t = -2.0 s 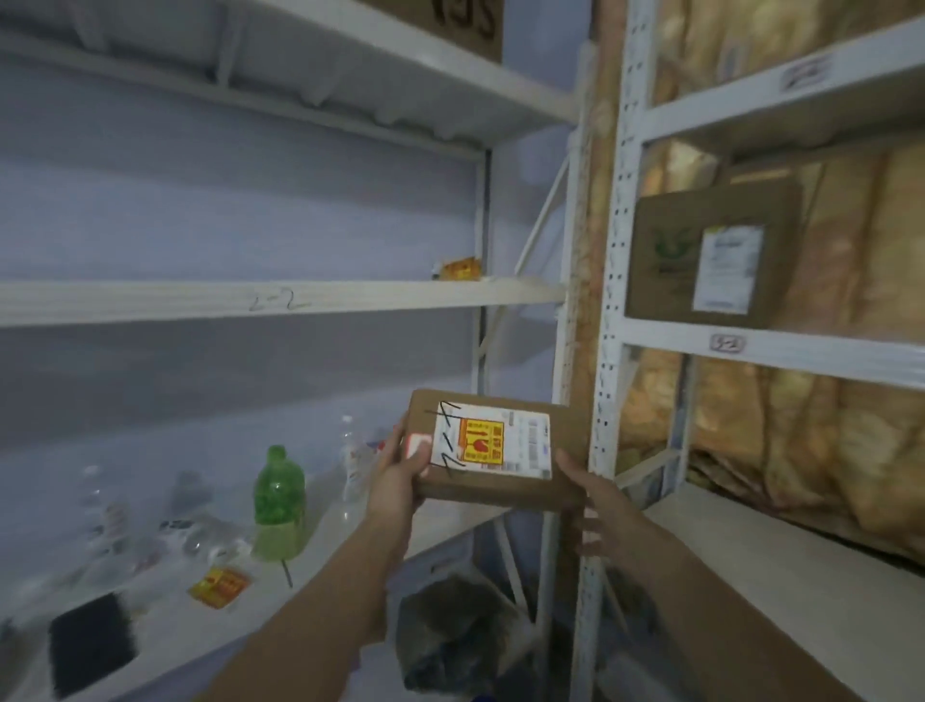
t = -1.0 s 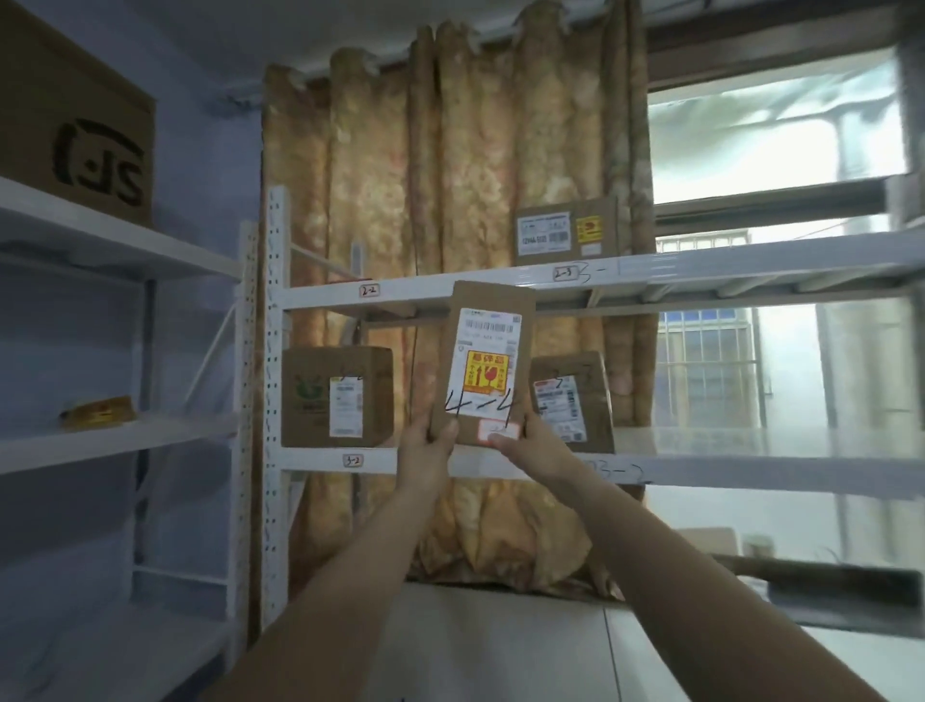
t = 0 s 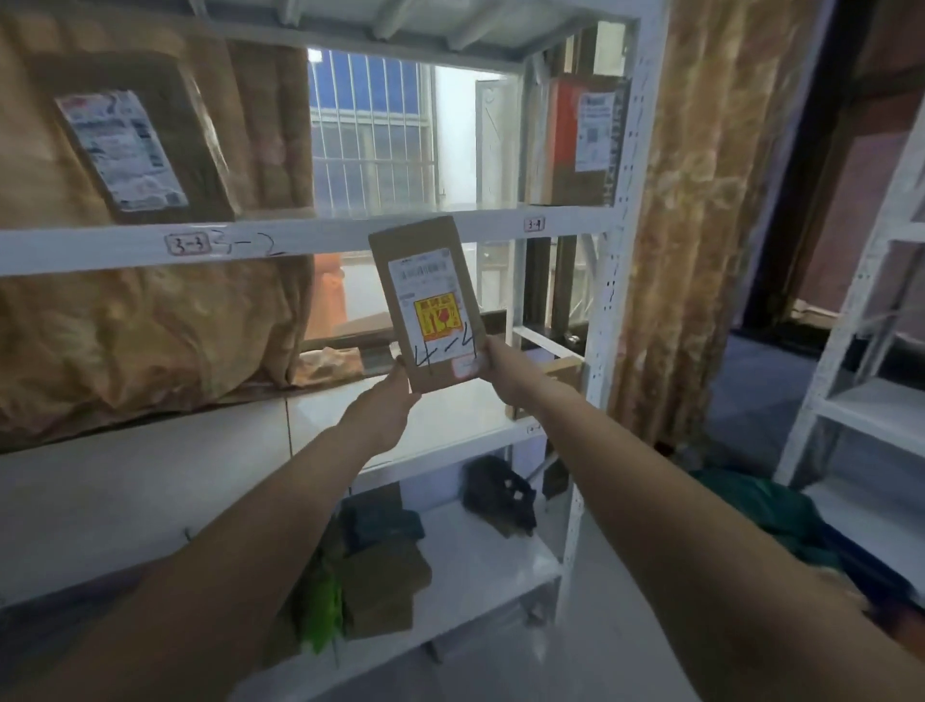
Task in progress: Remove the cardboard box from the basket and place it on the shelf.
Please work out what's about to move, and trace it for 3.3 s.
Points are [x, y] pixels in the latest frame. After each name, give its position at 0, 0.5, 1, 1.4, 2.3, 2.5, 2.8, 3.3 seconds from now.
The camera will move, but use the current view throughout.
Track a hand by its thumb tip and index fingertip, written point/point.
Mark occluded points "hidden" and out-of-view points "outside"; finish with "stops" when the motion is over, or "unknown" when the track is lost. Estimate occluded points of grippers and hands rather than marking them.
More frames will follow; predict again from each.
cardboard box with yellow fragile sticker marked 4-4: [428, 304] [486, 343] [485, 367] [485, 372] [494, 359] [494, 359] [494, 359] hidden
left hand: [413, 391]/[411, 343] [478, 387]/[474, 373] [474, 434]/[458, 401] [476, 438]/[457, 410] [442, 449]/[421, 413] [380, 429]/[352, 394] [191, 407]/[123, 367] unknown
right hand: [480, 367]/[472, 352] [505, 393]/[498, 392] [492, 411]/[487, 408] [494, 415]/[490, 407] [470, 436]/[461, 407] [417, 407]/[397, 376] [276, 378]/[252, 346] outside

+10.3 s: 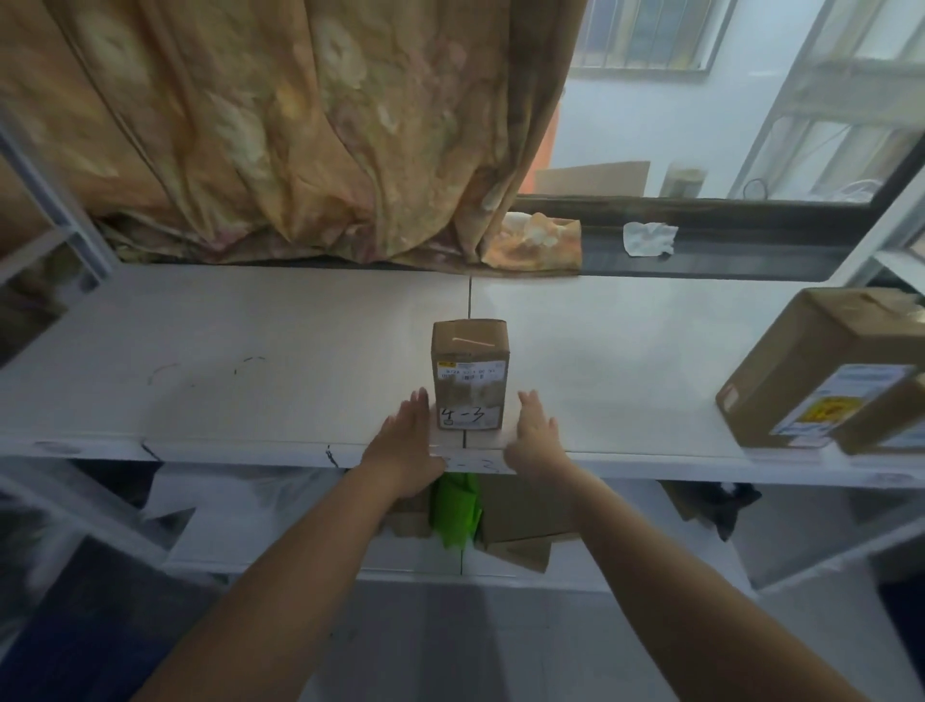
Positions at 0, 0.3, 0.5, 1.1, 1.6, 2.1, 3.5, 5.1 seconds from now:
left hand: [447, 456]/[431, 385] [412, 399]/[390, 316] [369, 318]/[329, 207] outside unknown
right hand: [521, 453]/[524, 396] [583, 382]/[575, 316] [559, 305]/[547, 220] outside outside outside outside/[132, 694] unknown

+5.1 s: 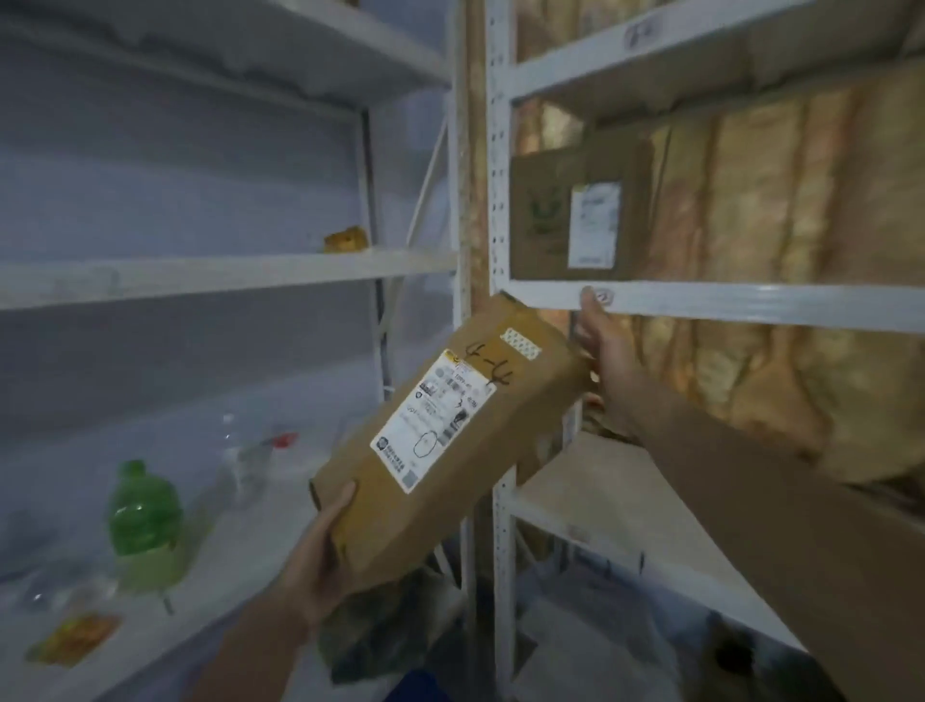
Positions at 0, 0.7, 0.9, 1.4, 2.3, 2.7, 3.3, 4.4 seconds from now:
long cardboard box marked 4-4: [448, 434] [847, 78] outside outside outside outside outside outside
left hand: [357, 484]/[385, 485] outside/[852, 187] outside outside outside outside outside [455, 398]/[365, 263]
right hand: [568, 296]/[541, 314] outside outside unknown

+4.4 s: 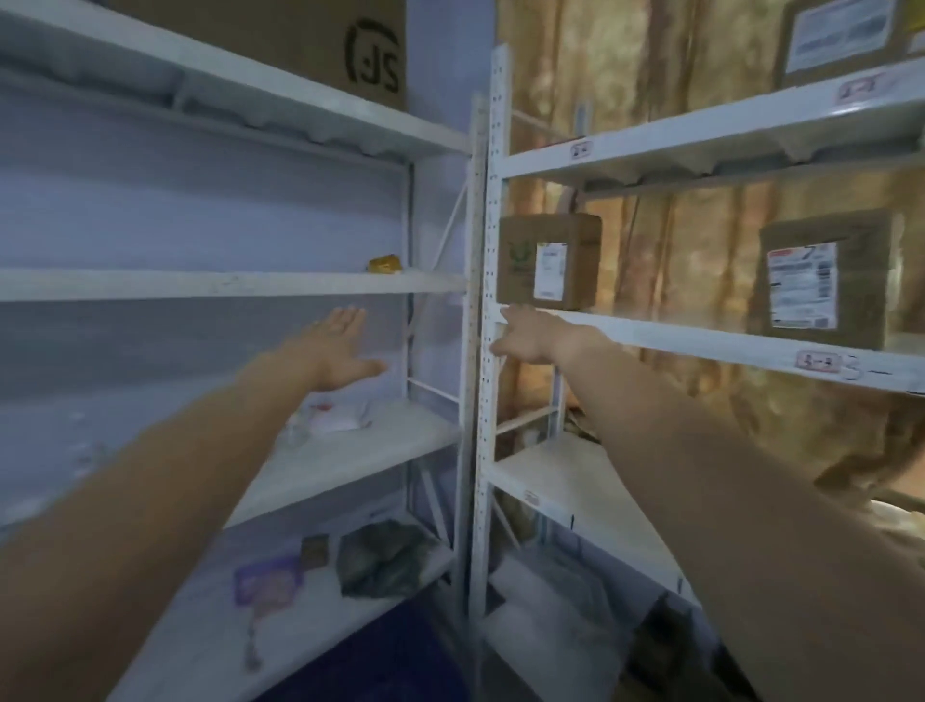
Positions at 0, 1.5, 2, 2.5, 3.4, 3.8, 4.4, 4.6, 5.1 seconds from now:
plain cardboard box with large handwritten 4-3: hidden hidden hidden [362, 564] [544, 251] [627, 244] [673, 397] [683, 440] [711, 505]
right hand: [490, 344]/[503, 310] outside unknown

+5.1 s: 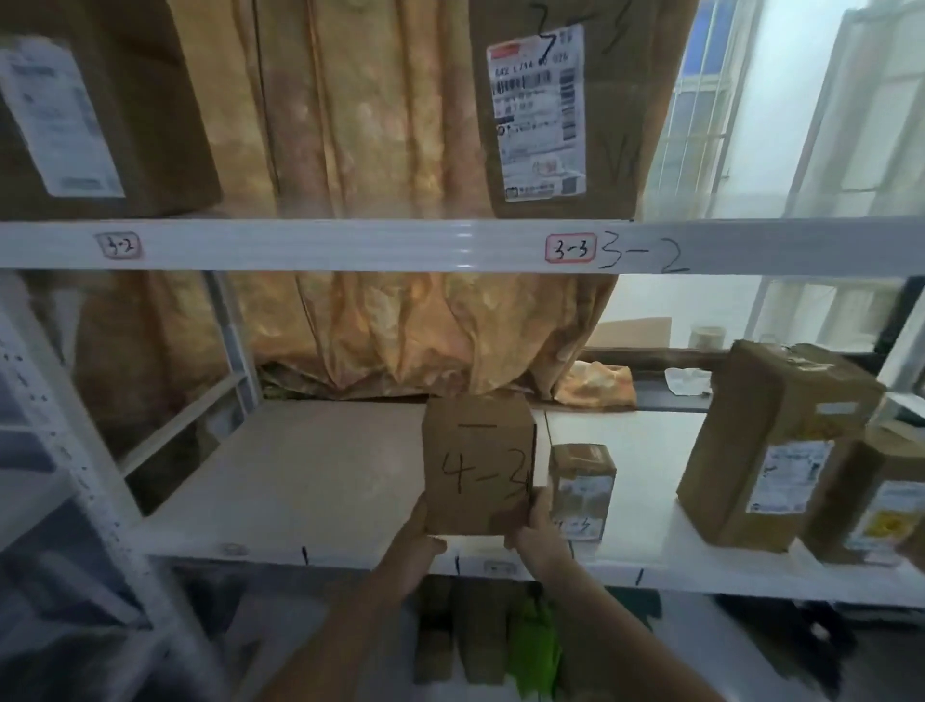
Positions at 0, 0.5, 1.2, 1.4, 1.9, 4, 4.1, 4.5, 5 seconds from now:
plain cardboard box with large handwritten 4-3: [478, 466] [493, 481] [497, 484] [497, 484] [497, 484] hidden hidden hidden hidden
left hand: [443, 547]/[438, 494] [454, 545]/[445, 496] [479, 581]/[458, 519] [460, 544]/[440, 476] [390, 332]/[329, 200] unknown
right hand: [508, 541]/[522, 493] [503, 563]/[529, 496] [514, 587]/[538, 547] [535, 545]/[548, 497] [576, 329]/[580, 220] outside outside outside outside

